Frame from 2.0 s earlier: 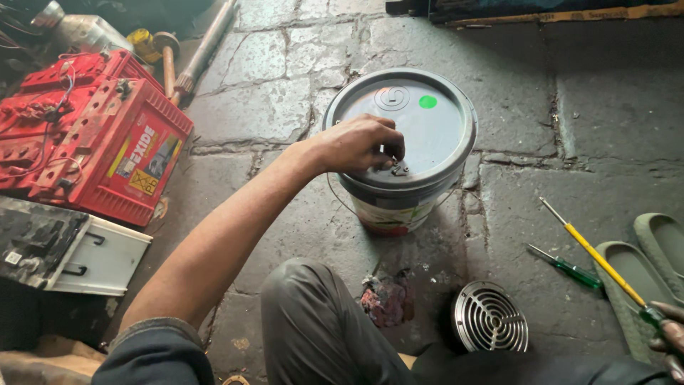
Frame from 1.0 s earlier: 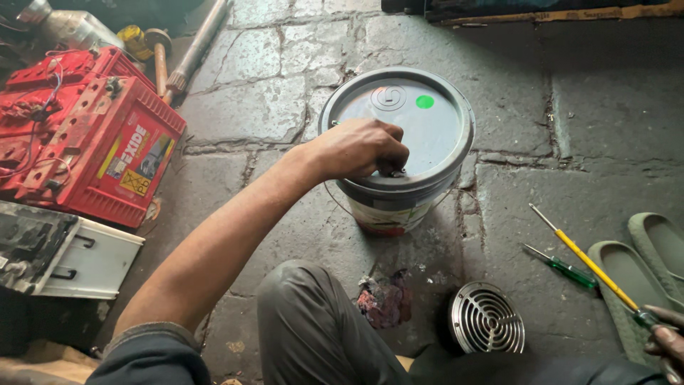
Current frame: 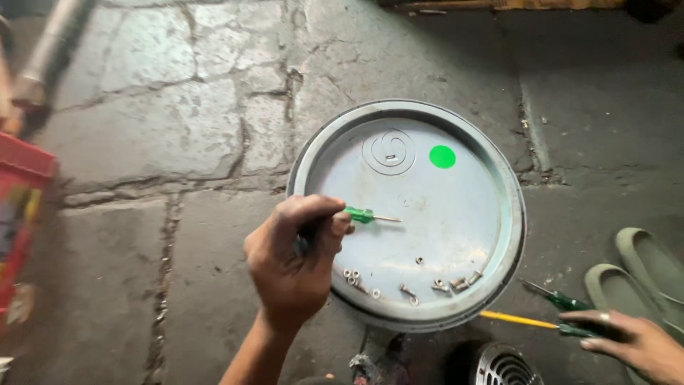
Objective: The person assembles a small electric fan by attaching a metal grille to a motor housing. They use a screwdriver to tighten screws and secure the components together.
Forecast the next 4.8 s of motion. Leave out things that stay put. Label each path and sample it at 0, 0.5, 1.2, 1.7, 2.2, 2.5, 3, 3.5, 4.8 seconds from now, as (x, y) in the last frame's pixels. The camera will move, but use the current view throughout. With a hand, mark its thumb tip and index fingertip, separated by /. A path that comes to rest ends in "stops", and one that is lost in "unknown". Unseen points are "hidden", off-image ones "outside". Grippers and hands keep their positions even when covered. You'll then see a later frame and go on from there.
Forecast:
long yellow screwdriver with green handle: (537, 323) (534, 338) stops
small screws and nuts: (411, 287) (411, 287) (408, 296) (415, 290) (421, 285) (423, 282) (445, 280) (430, 283) (449, 282)
left hand: (340, 212)/(328, 202) (315, 226)/(301, 216) (297, 215)/(288, 209) (296, 213)/(286, 205) (295, 214)/(283, 204) (297, 213)/(286, 206) (299, 208)/(287, 201) (301, 208)/(290, 196) (371, 260)/(372, 235)
right hand: (580, 342)/(567, 315) (577, 310)/(552, 280) (425, 313)/(360, 290) (451, 314)/(409, 305) (453, 303)/(417, 295) (463, 292)/(413, 280) (473, 272)/(427, 257) (463, 291)/(424, 271) (445, 253)/(431, 236)

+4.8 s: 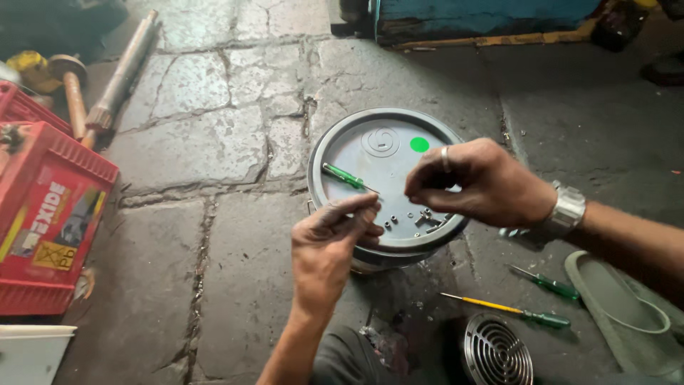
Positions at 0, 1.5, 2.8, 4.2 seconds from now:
long yellow screwdriver with green handle: (507, 309) (507, 309) (510, 313) (484, 303)
round black motor housing with chrome grille: (497, 351) (497, 351) (497, 351) (476, 343)
left hand: (369, 213)/(369, 195) (355, 228)/(350, 218) (437, 302)/(442, 300) (427, 315)/(423, 312)
right hand: (420, 205)/(409, 192) (422, 200)/(409, 191) (543, 325)/(533, 311) (480, 308)/(481, 303)

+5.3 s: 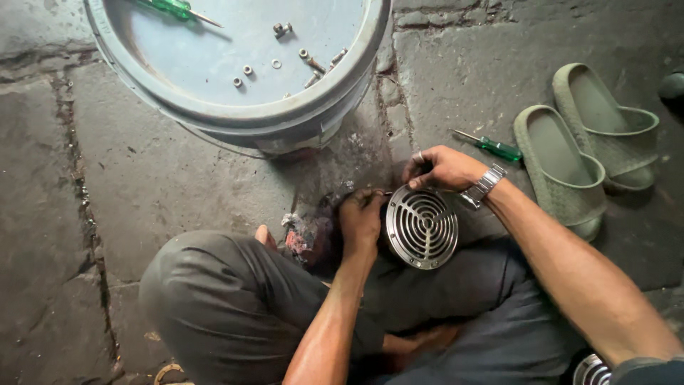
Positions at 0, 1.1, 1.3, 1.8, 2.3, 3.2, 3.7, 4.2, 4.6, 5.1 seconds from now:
round black motor housing with chrome grille: (421, 226) (423, 231) (424, 232) (421, 230) (415, 222) (411, 219) (413, 216) (414, 211) stops
left hand: (379, 194)/(383, 193) (385, 191)/(389, 190) (386, 192)/(389, 189) (382, 192)/(386, 190) (380, 191)/(385, 187) (373, 197)/(377, 189) (376, 199)/(386, 188) (392, 203)/(408, 192) (391, 197)/(406, 187) (392, 193)/(408, 185)
right hand: (409, 186)/(406, 181) (400, 201)/(408, 190) (399, 199)/(406, 187) (398, 200)/(403, 186) (399, 222)/(395, 204) (388, 224)/(390, 203) (385, 227)/(387, 206) (381, 222)/(382, 207) (382, 219)/(384, 201) (382, 214)/(381, 199)

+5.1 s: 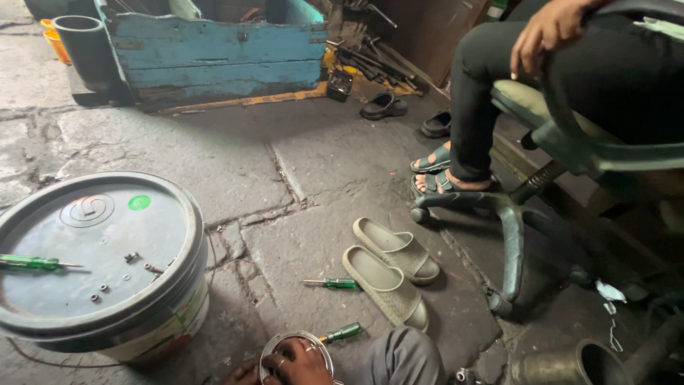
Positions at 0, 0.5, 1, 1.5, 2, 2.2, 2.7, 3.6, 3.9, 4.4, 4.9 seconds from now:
round black motor housing with chrome grille: (295, 361) (296, 363) (298, 363) (306, 358) outside outside outside outside outside outside outside
left hand: (276, 355)/(288, 341) (266, 353)/(280, 342) (258, 369)/(267, 347) (294, 336)/(297, 330) (273, 344)/(273, 340) (263, 352)/(269, 345) (274, 353)/(265, 347) (271, 356)/(260, 353) (271, 358)/(261, 355) (272, 357)/(266, 355) (250, 365)/(241, 356)
right hand: (271, 381)/(267, 365) (270, 382)/(265, 358) outside/(270, 352) (313, 363)/(315, 325) (307, 365)/(291, 345) (301, 369)/(280, 350) (297, 374)/(276, 354) stops

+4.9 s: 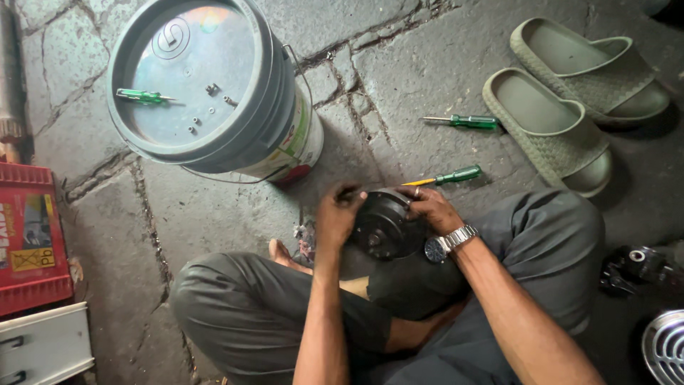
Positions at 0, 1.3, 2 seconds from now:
round black motor housing with chrome grille: (386, 225) (388, 235) (391, 253)
left hand: (366, 196)/(359, 187) (383, 221)/(383, 200) (400, 253)/(393, 233)
right hand: (411, 214)/(391, 193) (420, 219)/(395, 204) (464, 150)/(492, 136)

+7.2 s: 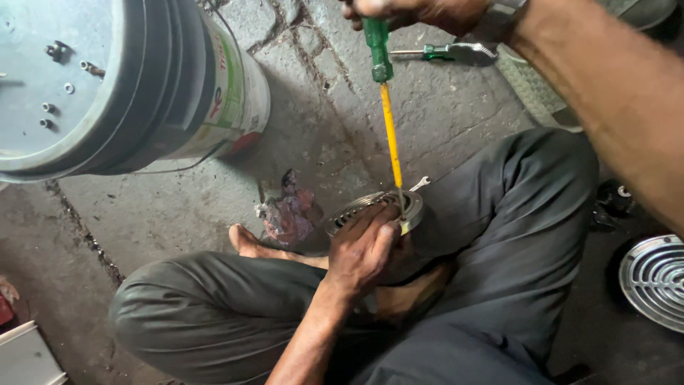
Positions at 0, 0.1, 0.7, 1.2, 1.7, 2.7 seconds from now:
long yellow screwdriver with green handle: (386, 102) (386, 102) (387, 102) (391, 94) (384, 91) (382, 79)
left hand: (394, 231)/(394, 220) (394, 230)/(394, 219) (400, 223)/(410, 209) (298, 195)/(291, 174) (242, 222)/(232, 211) (247, 219)/(237, 212)
right hand: (360, 4)/(357, 17) (361, 16)/(361, 26) (358, 13)/outside (350, 12)/outside (333, 14)/(325, 3) (341, 19)/(330, 2)

